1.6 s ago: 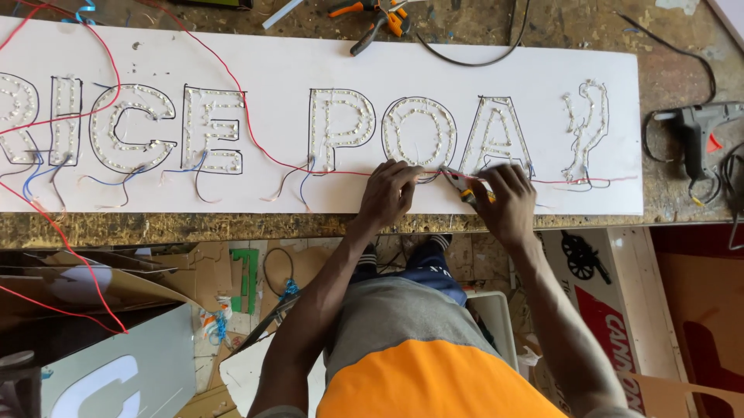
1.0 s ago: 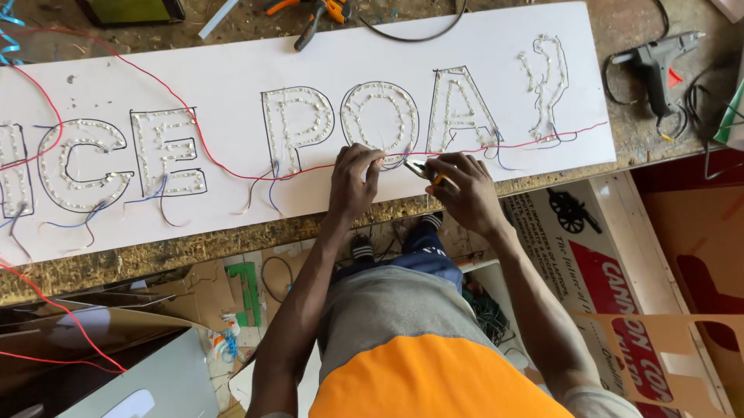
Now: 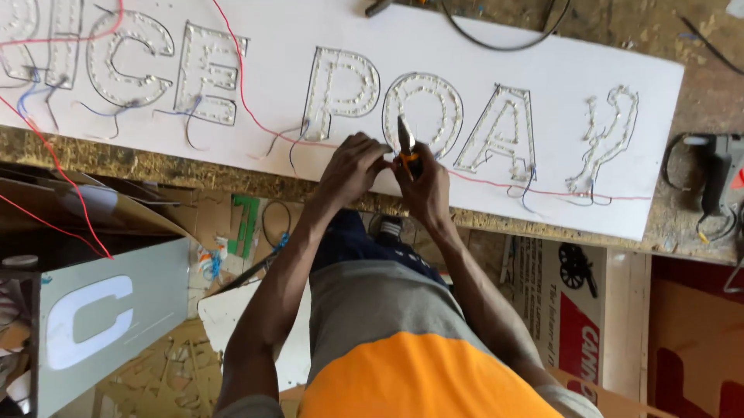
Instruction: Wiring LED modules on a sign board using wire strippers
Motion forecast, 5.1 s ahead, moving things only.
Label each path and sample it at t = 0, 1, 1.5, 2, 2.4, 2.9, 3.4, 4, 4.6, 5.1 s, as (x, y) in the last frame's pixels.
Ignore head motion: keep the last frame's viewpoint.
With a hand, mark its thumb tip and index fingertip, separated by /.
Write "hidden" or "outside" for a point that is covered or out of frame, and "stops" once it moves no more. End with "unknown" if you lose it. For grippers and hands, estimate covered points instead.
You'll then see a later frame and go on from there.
orange and black pliers: (408, 154) (412, 148) (360, 143) (316, 147) (305, 153) (293, 157) (305, 154) stops
long red wire: (241, 64) (233, 46) (207, 35) (204, 39) (197, 39) (205, 42) (208, 45) (202, 42) (206, 48) (198, 48)
left hand: (390, 163)/(392, 153) (313, 146)/(327, 148) (272, 143)/(277, 141) (259, 143)/(260, 128) (259, 144)/(250, 144) (266, 161)/(263, 154) (265, 155)/(258, 150) (261, 151)/(256, 147) (265, 165)/(260, 162) (255, 157)/(256, 154)
right hand: (393, 164)/(405, 155) (389, 152)/(411, 147) (341, 149)/(364, 109) (301, 164)/(306, 140) (295, 171)/(306, 145) (298, 171)/(298, 154) (319, 170)/(313, 152) (310, 162)/(310, 151) (316, 168)/(313, 149) (314, 169)/(310, 147)

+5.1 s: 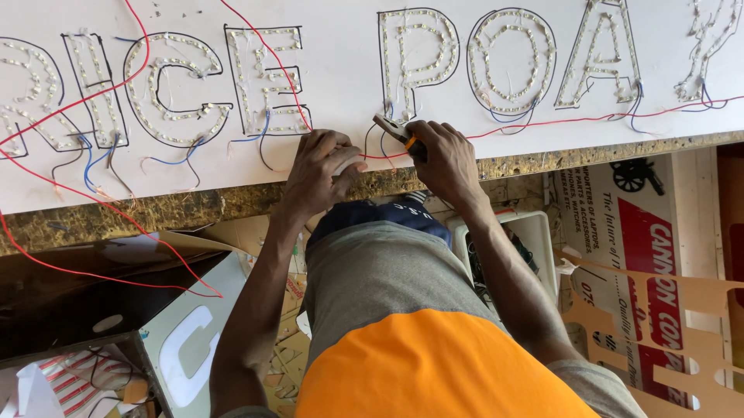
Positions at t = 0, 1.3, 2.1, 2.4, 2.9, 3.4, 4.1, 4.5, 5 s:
orange and black pliers: (407, 139) (407, 141) (405, 140) (405, 140) (405, 140) (410, 142) (370, 138) (357, 141) (360, 130)
long red wire: (276, 58) (271, 43) (267, 42) (267, 42) (270, 51) (263, 51) (260, 41) (255, 38) (261, 36)
left hand: (364, 162)/(360, 158) (342, 152)/(343, 147) (336, 153)/(337, 151) (338, 154)/(337, 154) (341, 149)/(336, 153) (335, 146)/(336, 147) (356, 118)/(355, 115) (345, 118)/(344, 121) (320, 98)/(336, 84)
right hand: (416, 155)/(410, 134) (420, 159)/(410, 134) (418, 156)/(406, 133) (418, 154)/(406, 132) (416, 155)/(407, 134) (396, 159)/(386, 133) (357, 157)/(371, 116) (337, 152)/(348, 123) (344, 153)/(346, 123)

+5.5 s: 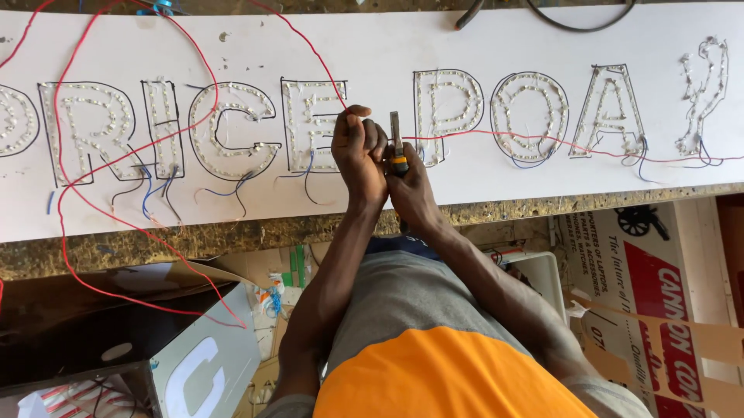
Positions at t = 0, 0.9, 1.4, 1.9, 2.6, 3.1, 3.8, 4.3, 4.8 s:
orange and black pliers: (398, 158) (405, 157) (445, 161) (488, 167) stops
left hand: (351, 116)/(367, 114) (397, 134)/(397, 128) (397, 132)/(396, 134) (388, 149)/(390, 147) (389, 168)/(395, 171) (401, 181)/(402, 184) (393, 183)/(398, 182) (402, 187)/(406, 188) (402, 190)/(406, 189)
right hand: (387, 174)/(385, 155) (390, 175)/(388, 151) (448, 179)/(439, 155) (403, 192)/(395, 177) (389, 198)/(386, 197) (411, 183)/(399, 183) (411, 182)/(408, 187) (414, 187)/(416, 188) (416, 186)/(416, 189)

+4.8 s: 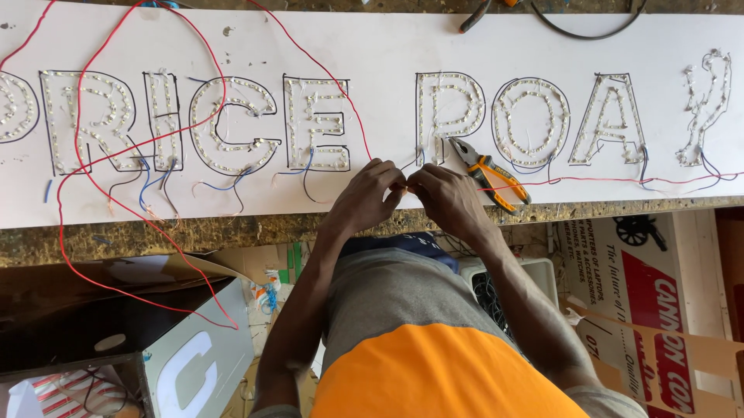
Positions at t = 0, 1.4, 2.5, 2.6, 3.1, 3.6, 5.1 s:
left hand: (400, 191)/(403, 191) (394, 187)/(398, 185) (391, 182)/(392, 181) (392, 179)/(392, 181) (403, 178)/(406, 176) (398, 171)/(399, 176) (396, 173)/(401, 175)
right hand: (413, 188)/(414, 191) (407, 176)/(408, 175) (396, 199)/(395, 179) (397, 194)/(394, 177) (409, 168)/(413, 168) (407, 178)/(407, 158) (404, 185)/(400, 165)

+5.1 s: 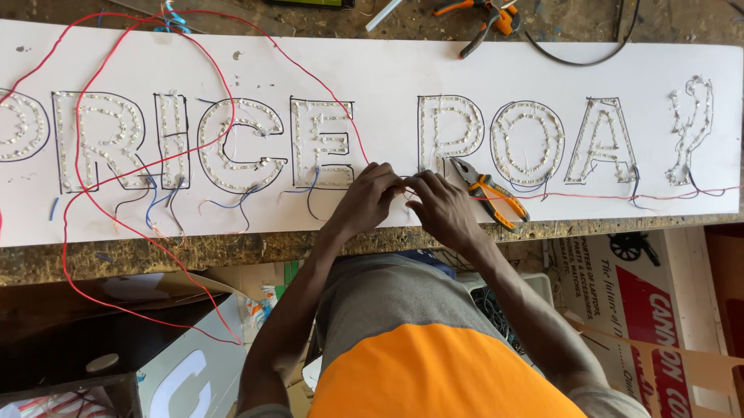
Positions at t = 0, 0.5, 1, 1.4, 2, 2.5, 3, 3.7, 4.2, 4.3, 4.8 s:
left hand: (399, 191)/(404, 193) (402, 193)/(405, 194) (402, 195)/(413, 193) (407, 193)/(408, 195) (412, 192)/(415, 191) (415, 192)/(413, 197) (412, 191)/(416, 191) stops
right hand: (407, 202)/(403, 183) (411, 192)/(409, 195) (419, 186)/(417, 186) (415, 202)/(410, 186) (419, 186)/(420, 187) (423, 196)/(423, 175) (432, 191)/(420, 182) (422, 191)/(419, 199) (421, 191)/(419, 182) (419, 192)/(416, 183) (421, 182)/(424, 185)

